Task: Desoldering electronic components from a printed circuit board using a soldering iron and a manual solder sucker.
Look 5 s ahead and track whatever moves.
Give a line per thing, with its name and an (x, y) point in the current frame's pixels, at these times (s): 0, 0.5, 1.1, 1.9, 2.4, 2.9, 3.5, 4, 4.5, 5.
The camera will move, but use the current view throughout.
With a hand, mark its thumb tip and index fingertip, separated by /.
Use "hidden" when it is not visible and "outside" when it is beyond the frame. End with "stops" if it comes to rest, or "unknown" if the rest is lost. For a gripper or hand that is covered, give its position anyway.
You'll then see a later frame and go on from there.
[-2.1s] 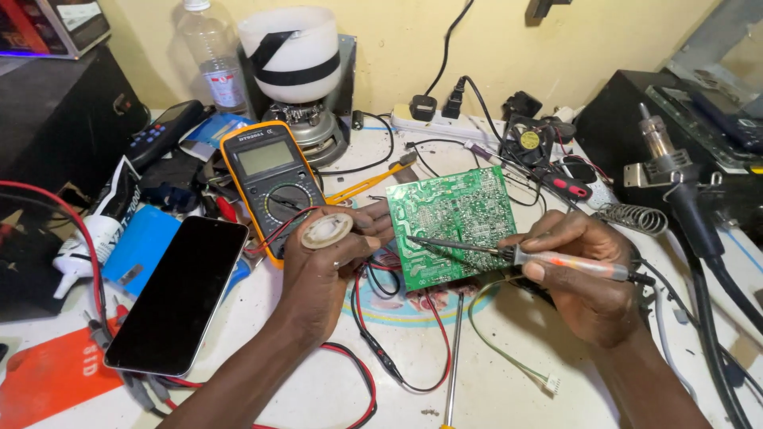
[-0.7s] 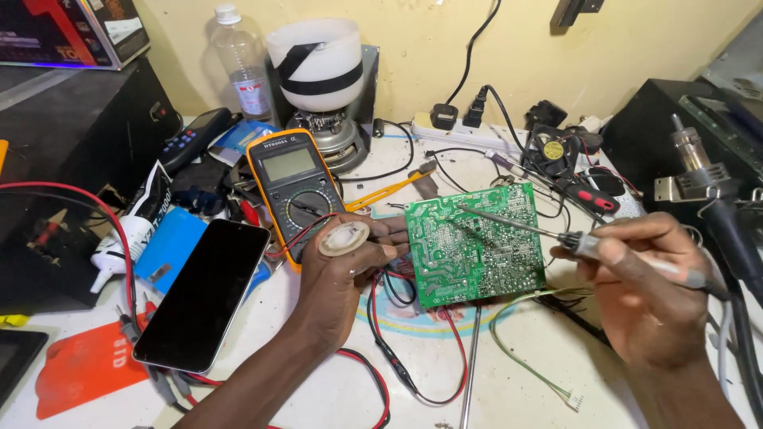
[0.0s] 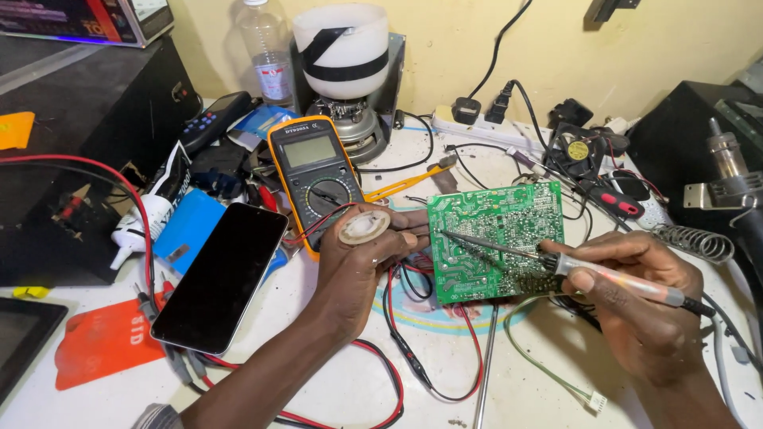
soldering iron: (578, 268) (575, 269) (575, 269) (576, 273) (576, 272) (573, 269) (573, 269) (572, 268) (577, 266) (622, 234)
left hand: (415, 241)/(397, 225) (415, 239)/(393, 223) (418, 241)/(393, 222) (419, 240)/(400, 223) (414, 238)/(400, 224) (415, 236)/(400, 224) (417, 237)/(397, 223) (417, 235)/(395, 223) (420, 239)/(404, 223) (415, 239)/(424, 217)
right hand: (581, 281)/(584, 257) (578, 279)/(581, 259) (571, 278)/(581, 263) (568, 284)/(583, 269) (573, 282)/(584, 267) (569, 275)/(578, 260) (570, 272)/(579, 264) (571, 273)/(579, 261) (582, 270)/(584, 262) (662, 234)/(642, 235)

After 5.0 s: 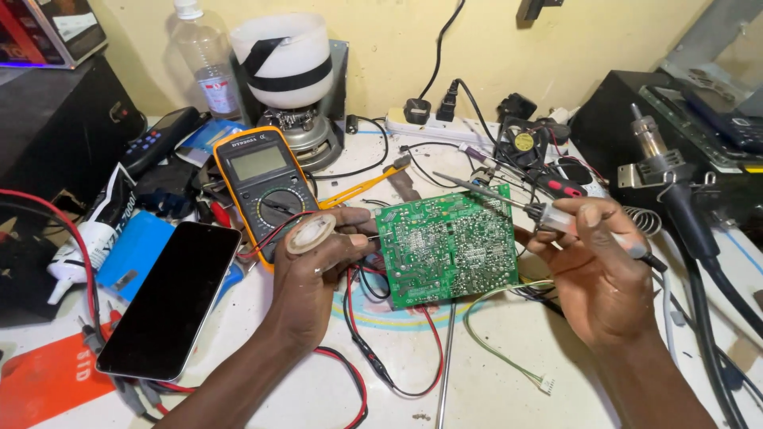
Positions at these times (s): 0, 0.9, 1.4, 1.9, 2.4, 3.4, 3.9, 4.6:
soldering iron: (556, 219) (563, 218) (592, 234) (602, 257) (597, 280) (575, 279) stops
white solder wire spool: (310, 234) (371, 242) (388, 256) (374, 247) (377, 242) stops
left hand: (362, 243)/(371, 220) (421, 255)/(419, 199) (429, 261)/(427, 204) (414, 255)/(416, 199) (416, 247)/(414, 195) stops
right hand: (589, 216)/(574, 218) (580, 217)/(563, 204) (621, 240)/(613, 233) (606, 259)/(621, 254) (614, 283)/(623, 272) (584, 280)/(592, 271) (574, 281)/(586, 272) (569, 284)/(584, 273)

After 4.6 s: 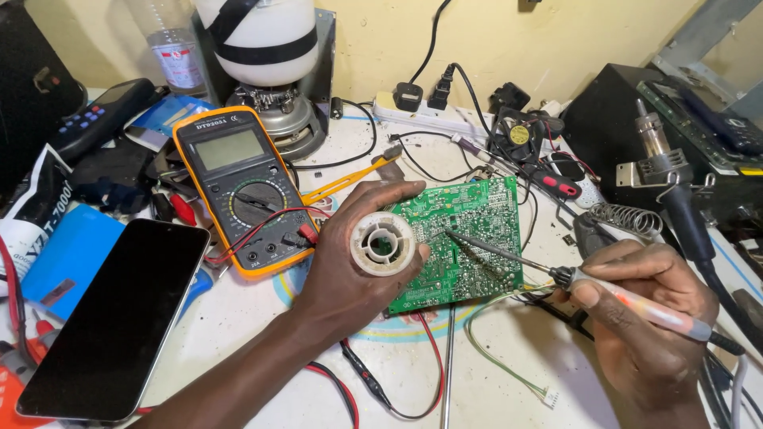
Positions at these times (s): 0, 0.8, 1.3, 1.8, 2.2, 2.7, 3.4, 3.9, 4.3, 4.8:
right hand: (586, 290)/(601, 278) (587, 293)/(604, 280) (604, 281)/(608, 279) (595, 282)/(602, 278) (592, 290)/(606, 278) (593, 290)/(607, 278) (600, 284)/(605, 281) stops

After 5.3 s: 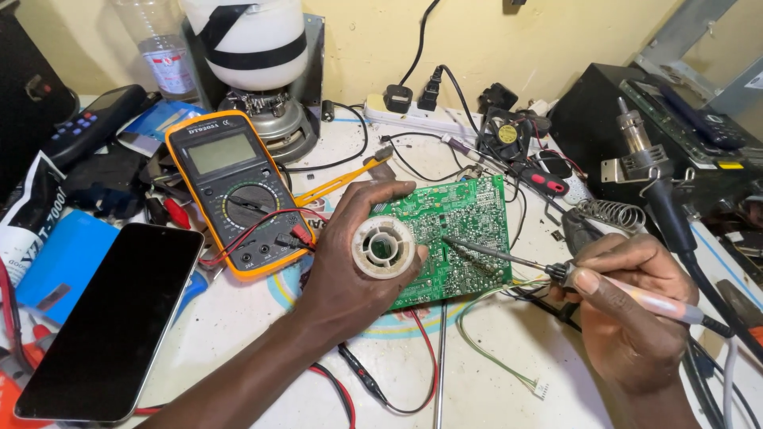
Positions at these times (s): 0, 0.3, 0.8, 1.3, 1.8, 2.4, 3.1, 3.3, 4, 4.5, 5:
green printed circuit board: (441, 242) (441, 241) (442, 241) (442, 242) (441, 241) (442, 242) (443, 242) (448, 243) (456, 238) stops
soldering iron: (583, 279) (581, 278) (580, 279) (584, 281) (581, 280) (583, 282) (652, 251) (667, 249) (593, 279) (596, 279) (611, 267)
white solder wire spool: (383, 247) (384, 247) (386, 248) (385, 249) (386, 250) (386, 251) (383, 251) (385, 250) (398, 237) (397, 239) (402, 232)
left hand: (424, 248)/(413, 192) (425, 249)/(413, 193) (423, 249)/(411, 192) (425, 251)/(413, 192) (425, 251)/(411, 192) (425, 252)/(413, 193) (430, 253)/(413, 192) (432, 253)/(416, 190) (438, 240)/(415, 182) (439, 240)/(416, 185) (445, 232)/(422, 179)
right hand: (589, 280)/(598, 274) (585, 278)/(592, 273) (583, 279)/(593, 273) (590, 280)/(596, 276) (584, 281)/(593, 273) (588, 282)/(595, 275) (688, 255)/(688, 264) (691, 248)/(700, 258) (590, 278)/(594, 266) (591, 278)/(593, 266) (613, 263)/(612, 258)

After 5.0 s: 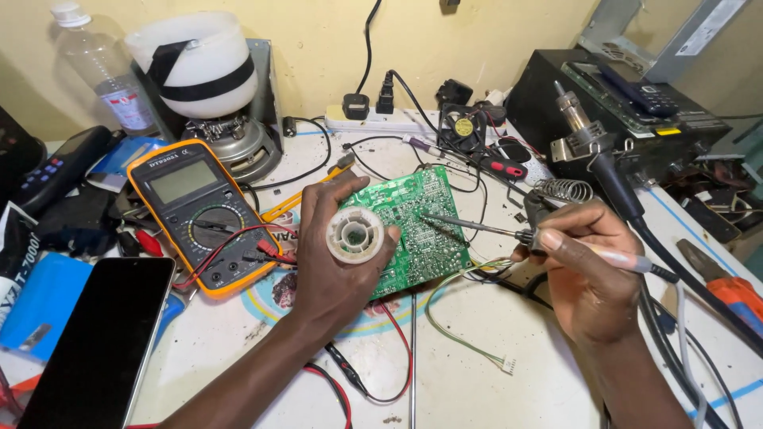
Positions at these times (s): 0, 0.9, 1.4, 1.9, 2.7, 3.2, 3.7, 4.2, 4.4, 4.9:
soldering iron: (551, 242) (540, 243) (537, 246) (537, 247) (536, 247) (543, 246) (537, 245) stops
right hand: (550, 238)/(551, 233) (541, 240)/(543, 240) (536, 246)/(541, 240) (535, 248)/(541, 244) (534, 248)/(539, 242) (544, 244)/(547, 240) (539, 242)/(542, 241) (543, 242)/(546, 240) (540, 242)/(543, 241) (533, 245)/(541, 243)

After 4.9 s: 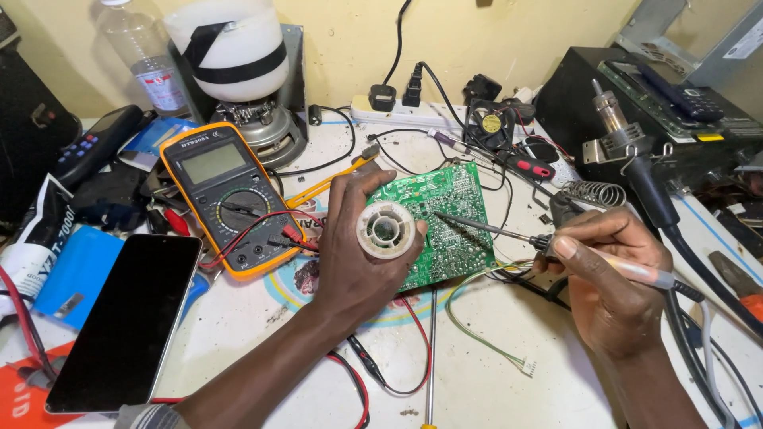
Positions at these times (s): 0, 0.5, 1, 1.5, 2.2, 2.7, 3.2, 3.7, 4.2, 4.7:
soldering iron: (566, 248) (567, 249) (585, 243) (604, 243) (590, 255) (583, 261) (579, 272) stops
white solder wire spool: (385, 230) (385, 230) (383, 231) (388, 234) (397, 236) stops
left hand: (421, 226)/(396, 179) (421, 226)/(396, 180) (421, 225)/(390, 176) (431, 231)/(405, 175) stops
right hand: (565, 247)/(573, 245) (565, 248)/(573, 247) (590, 237)/(592, 237) (604, 236)/(611, 234) (589, 250)/(593, 247) (576, 254)/(585, 251) (563, 260)/(585, 261) (564, 262)/(584, 261) (563, 260)/(583, 262) (568, 255)/(583, 254)

